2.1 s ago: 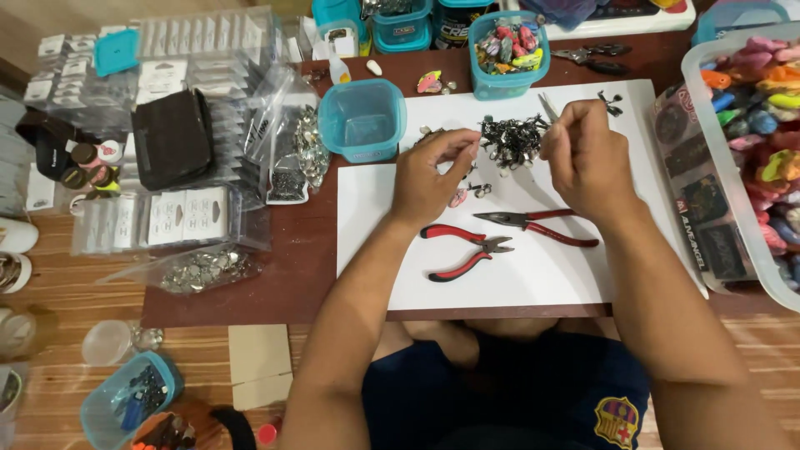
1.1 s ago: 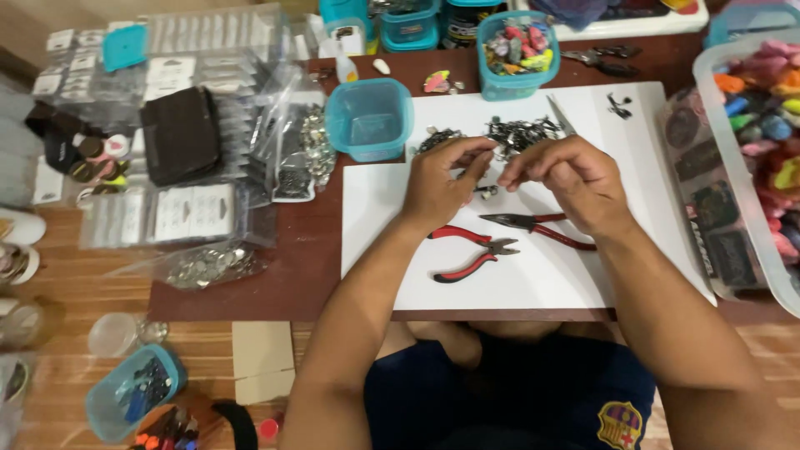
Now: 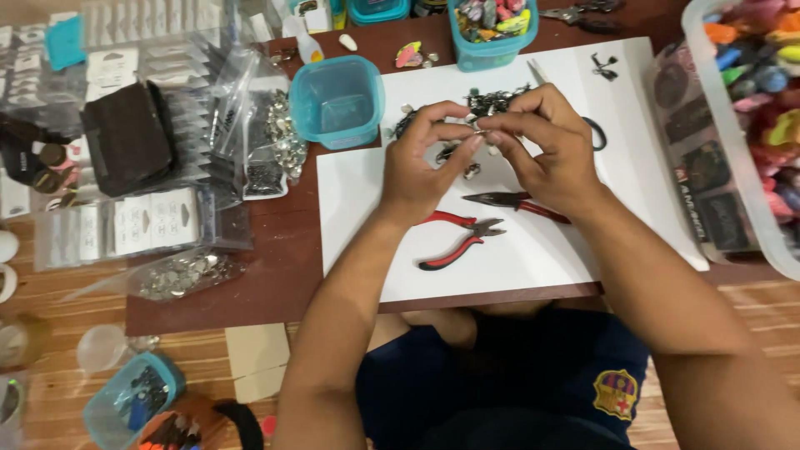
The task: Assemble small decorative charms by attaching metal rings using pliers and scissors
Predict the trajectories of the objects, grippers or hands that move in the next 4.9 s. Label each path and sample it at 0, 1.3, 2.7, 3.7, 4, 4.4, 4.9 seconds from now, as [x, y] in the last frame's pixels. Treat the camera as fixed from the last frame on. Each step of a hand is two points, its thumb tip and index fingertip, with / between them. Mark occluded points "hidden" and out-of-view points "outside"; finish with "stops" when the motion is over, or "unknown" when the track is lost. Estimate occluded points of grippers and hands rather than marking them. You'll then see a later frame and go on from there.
small pink lure-shaped charm: hidden hidden [472, 135] [471, 114] [459, 111] [444, 105] [466, 122]
small metal ring with dangling silver blade: [481, 131] [483, 136] [521, 118] [514, 114] [501, 117] [473, 129] [479, 135]
left hand: [479, 144]/[467, 113] [477, 146]/[482, 136] [474, 140]/[483, 113] [465, 116]/[475, 95] [447, 111]/[459, 90] [423, 102]/[439, 78] [447, 116]/[464, 96]
right hand: [488, 133]/[480, 123] [491, 136]/[489, 128] [525, 122]/[524, 108] [519, 120]/[516, 108] [507, 126]/[506, 108] [483, 140]/[484, 124] [484, 139]/[488, 126]

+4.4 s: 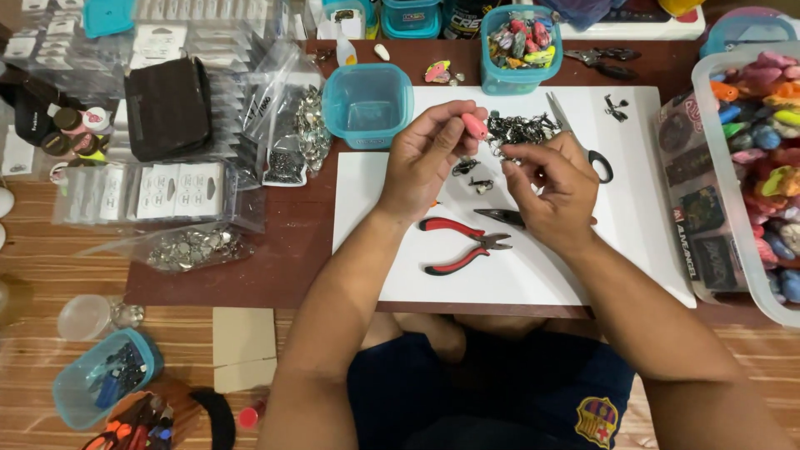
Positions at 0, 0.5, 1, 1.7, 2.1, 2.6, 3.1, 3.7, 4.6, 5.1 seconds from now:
small pink lure-shaped charm: [475, 126] [494, 143] [498, 145] [500, 145] [505, 151] [510, 158] [505, 148] [495, 154] [480, 132] [483, 133]
small metal ring with dangling silver blade: [498, 151] [502, 158] [506, 158] [508, 157] [512, 162] hidden hidden hidden [495, 154] [489, 160]
left hand: [455, 121]/[472, 101] [476, 136]/[494, 120] [483, 139]/[500, 124] [486, 139]/[501, 125] [490, 145]/[503, 133] [498, 156]/[509, 149] [494, 148]/[503, 144] [483, 145]/[495, 144] [465, 127]/[482, 114] [483, 139]/[485, 121]
right hand: [506, 163]/[508, 148] [506, 162]/[511, 150] [509, 162]/[513, 151] [512, 160]/[514, 151] [513, 162]/[515, 155] [500, 167]/[502, 164] [503, 166]/[503, 158] [498, 170]/[500, 162] [500, 163]/[498, 153] [493, 170]/[493, 158]

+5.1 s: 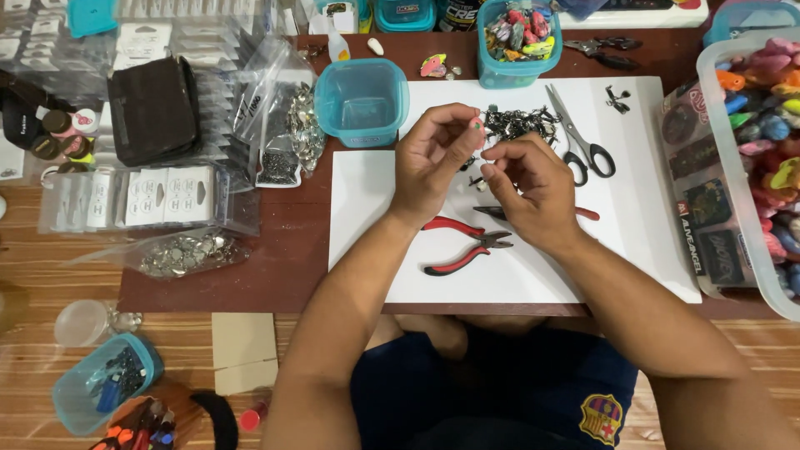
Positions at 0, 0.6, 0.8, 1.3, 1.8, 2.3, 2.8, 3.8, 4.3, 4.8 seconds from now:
small pink lure-shaped charm: [476, 129] [488, 136] [457, 121] [485, 141] [489, 145] [492, 147] [485, 143] [489, 148] [492, 153] [498, 157]
left hand: [475, 135]/[478, 116] [490, 145]/[490, 125] [449, 125]/[456, 100] [470, 137]/[491, 119] [474, 141]/[496, 125] [477, 144]/[498, 127] [471, 141]/[490, 123] [477, 144]/[495, 128] [478, 149]/[498, 135] [488, 158]/[503, 147]

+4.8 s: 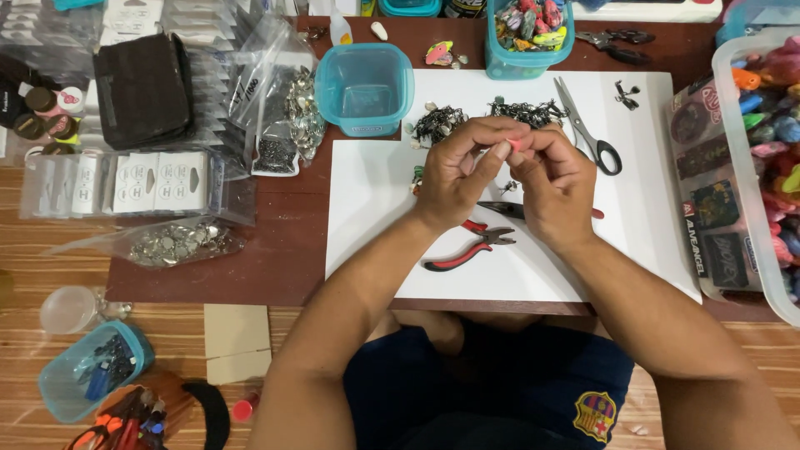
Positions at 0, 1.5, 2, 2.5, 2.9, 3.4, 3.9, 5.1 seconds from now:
small pink lure-shaped charm: [514, 145] [511, 130] [513, 141] [499, 111] [505, 130] [503, 132] [484, 108] [506, 130]
left hand: [505, 145]/[520, 134] [503, 129]/[516, 110] [509, 140]/[519, 129] [490, 119]/[500, 100] [515, 139]/[506, 111] [518, 150]/[504, 113] [479, 119]/[481, 97] [491, 129]/[508, 109]
right hand: [508, 153]/[509, 150] [514, 147]/[517, 140] [507, 151]/[508, 148] [512, 150]/[506, 129] [500, 158]/[505, 148] [498, 160]/[503, 151] [516, 149]/[518, 136] [514, 148]/[516, 139]

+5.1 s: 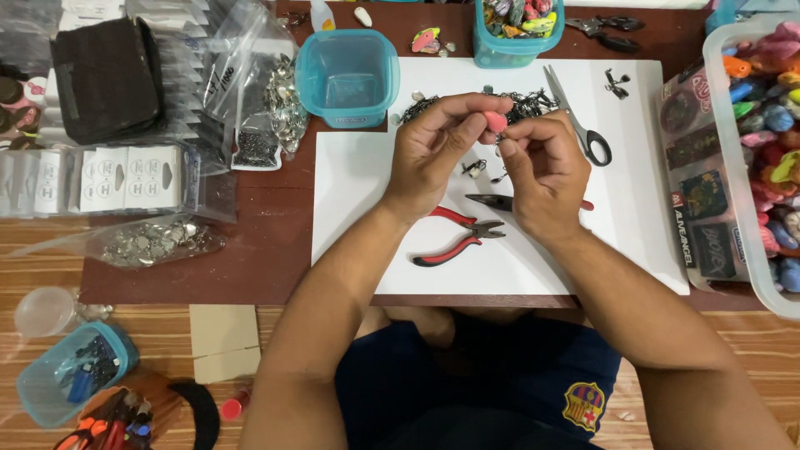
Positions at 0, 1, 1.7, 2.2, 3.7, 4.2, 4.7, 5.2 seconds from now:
small pink lure-shaped charm: [495, 121] [497, 127] [503, 140] [484, 117] [488, 141] [489, 143] [488, 143] [487, 149]
left hand: [480, 120]/[497, 99] [484, 125]/[502, 107] [490, 140]/[504, 128] [467, 113]/[491, 96] [496, 146]/[502, 110] [501, 146]/[506, 134] [498, 149]/[502, 134] [498, 160]/[500, 145]
right hand: [504, 140]/[505, 130] [499, 143]/[501, 136] [494, 145]/[496, 138] [495, 142]/[495, 132] [521, 142]/[513, 98] [512, 136]/[511, 115] [510, 139]/[513, 137] [518, 144]/[521, 153]

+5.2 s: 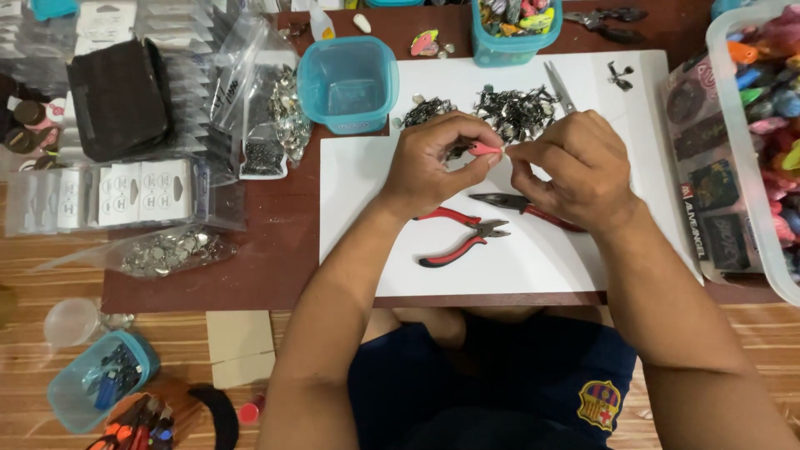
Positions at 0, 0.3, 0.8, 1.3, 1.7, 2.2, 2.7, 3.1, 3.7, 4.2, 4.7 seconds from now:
small pink lure-shaped charm: [484, 149] [481, 151] [481, 153] [480, 152] [484, 148] [511, 121] [509, 131] [513, 128] [512, 125] [512, 126] [503, 133]
small metal ring with dangling silver blade: [505, 149] [502, 151] [499, 156] [501, 155] [504, 150] [493, 121] [494, 133] [495, 134] hidden hidden hidden
left hand: [496, 159]/[496, 145] [494, 161]/[495, 146] [493, 162]/[497, 151] [490, 161]/[491, 153] [492, 154]/[496, 140] [483, 126]/[487, 114] [482, 136]/[487, 135] [487, 142]/[483, 122] [487, 135]/[491, 126] [497, 147]/[497, 136] [503, 145]/[506, 124]
right hand: [516, 142]/[519, 152] [518, 145]/[518, 155] [513, 148]/[514, 161] [519, 150]/[520, 159] [519, 149]/[511, 135] [518, 128]/[515, 110] [511, 136]/[510, 124] [513, 133]/[510, 114] [530, 122]/[539, 123] [524, 123]/[523, 113] [511, 129]/[512, 124]

